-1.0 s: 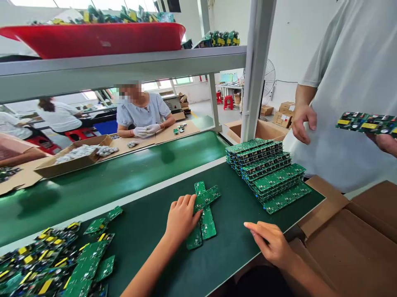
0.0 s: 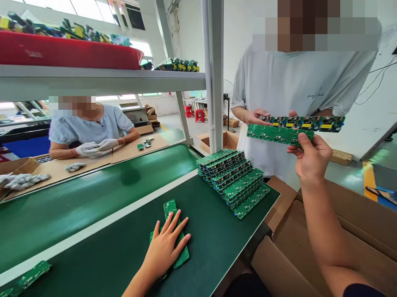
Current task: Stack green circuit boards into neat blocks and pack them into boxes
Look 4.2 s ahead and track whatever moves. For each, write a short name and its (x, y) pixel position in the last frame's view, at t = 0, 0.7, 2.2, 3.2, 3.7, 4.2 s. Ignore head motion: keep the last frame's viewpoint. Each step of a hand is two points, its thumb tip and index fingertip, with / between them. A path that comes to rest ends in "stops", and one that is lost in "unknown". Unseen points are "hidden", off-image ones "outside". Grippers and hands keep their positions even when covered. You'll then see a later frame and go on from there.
green circuit board strip: (279, 134) (286, 136) (269, 121) stops
right hand: (298, 134)/(300, 136) (305, 134)/(307, 136) (203, 268)/(215, 263) (205, 264)/(217, 263) stops

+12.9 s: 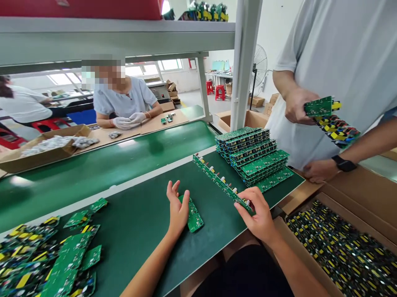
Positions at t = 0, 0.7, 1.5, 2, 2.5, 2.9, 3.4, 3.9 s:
long green circuit board strip: (223, 183) (213, 197) (209, 209) (202, 205) (201, 196) (200, 194) (199, 193) (196, 191)
short green circuit board strip: (192, 214) (192, 214) (192, 214) (192, 214) (192, 214) (195, 221) (201, 210) (199, 204)
left hand: (187, 191)/(171, 180) (201, 202)/(197, 184) (202, 202)/(202, 188) (200, 199)/(199, 192) (193, 197)/(193, 190) (179, 198)/(177, 191) (177, 204)/(176, 199) (181, 207)/(179, 198)
right hand: (237, 203)/(236, 200) (227, 212)/(222, 199) (215, 230)/(213, 212) (212, 225)/(210, 206) (222, 202)/(210, 194) (203, 226)/(205, 204) (209, 208)/(202, 200) (212, 196)/(208, 197)

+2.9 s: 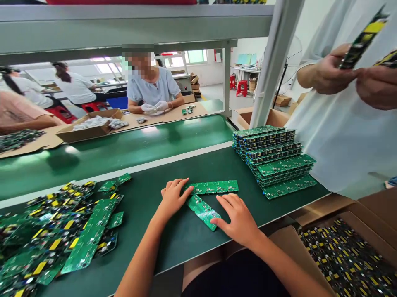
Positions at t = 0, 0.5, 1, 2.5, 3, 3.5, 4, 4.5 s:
short green circuit board strip: (203, 211) (209, 201) (208, 195) (213, 201) (215, 201) (212, 200) (6, 224) (47, 235)
left hand: (191, 187)/(190, 181) (188, 193)/(188, 187) (192, 196)/(192, 187) (201, 205)/(196, 201) (202, 208)/(194, 202) (202, 205)/(202, 198) outside (107, 208)/(101, 202)
right hand: (211, 218)/(215, 197) (219, 202)/(213, 193) (223, 191)/(219, 192) (217, 201)/(220, 197) (218, 201)/(221, 196) (214, 201)/(214, 191) (218, 187)/(215, 176) (219, 188)/(221, 181)

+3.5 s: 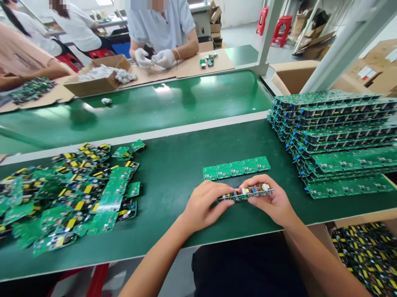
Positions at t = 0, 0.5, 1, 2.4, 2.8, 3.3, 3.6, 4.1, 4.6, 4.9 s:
long green circuit board strip: (236, 168) (236, 168) (234, 173) (228, 197) (228, 198) (228, 199) (230, 201) (232, 199) (230, 196) (228, 181)
short green circuit board strip: (245, 194) (21, 186) (71, 197) stops
left hand: (234, 201)/(234, 192) outside/(19, 199) (121, 183)/(115, 174) (199, 202)/(195, 191) (199, 202)/(194, 191) (196, 198)/(195, 189) (200, 203)/(197, 192) (204, 210)/(196, 196) (206, 211)/(195, 200) (208, 193)/(204, 180)
right hand: (249, 197)/(250, 185) (251, 177)/(250, 162) (249, 175)/(252, 166) (260, 195)/(264, 188) (260, 197)/(264, 193) (262, 201)/(267, 197) (265, 200)/(273, 206) (261, 192)/(268, 195) (256, 186)/(264, 184) (245, 180)/(244, 169)

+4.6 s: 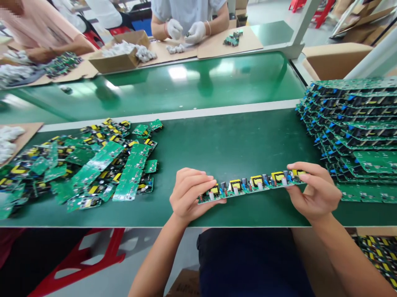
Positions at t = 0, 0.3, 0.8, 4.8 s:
long green circuit board strip: (251, 186) (246, 172) (278, 207) hidden
left hand: (226, 196)/(217, 183) (225, 180)/(220, 167) (226, 191)/(232, 180) unknown
right hand: (281, 180)/(294, 178) (266, 172)/(266, 161) (315, 211)/(300, 201) unknown

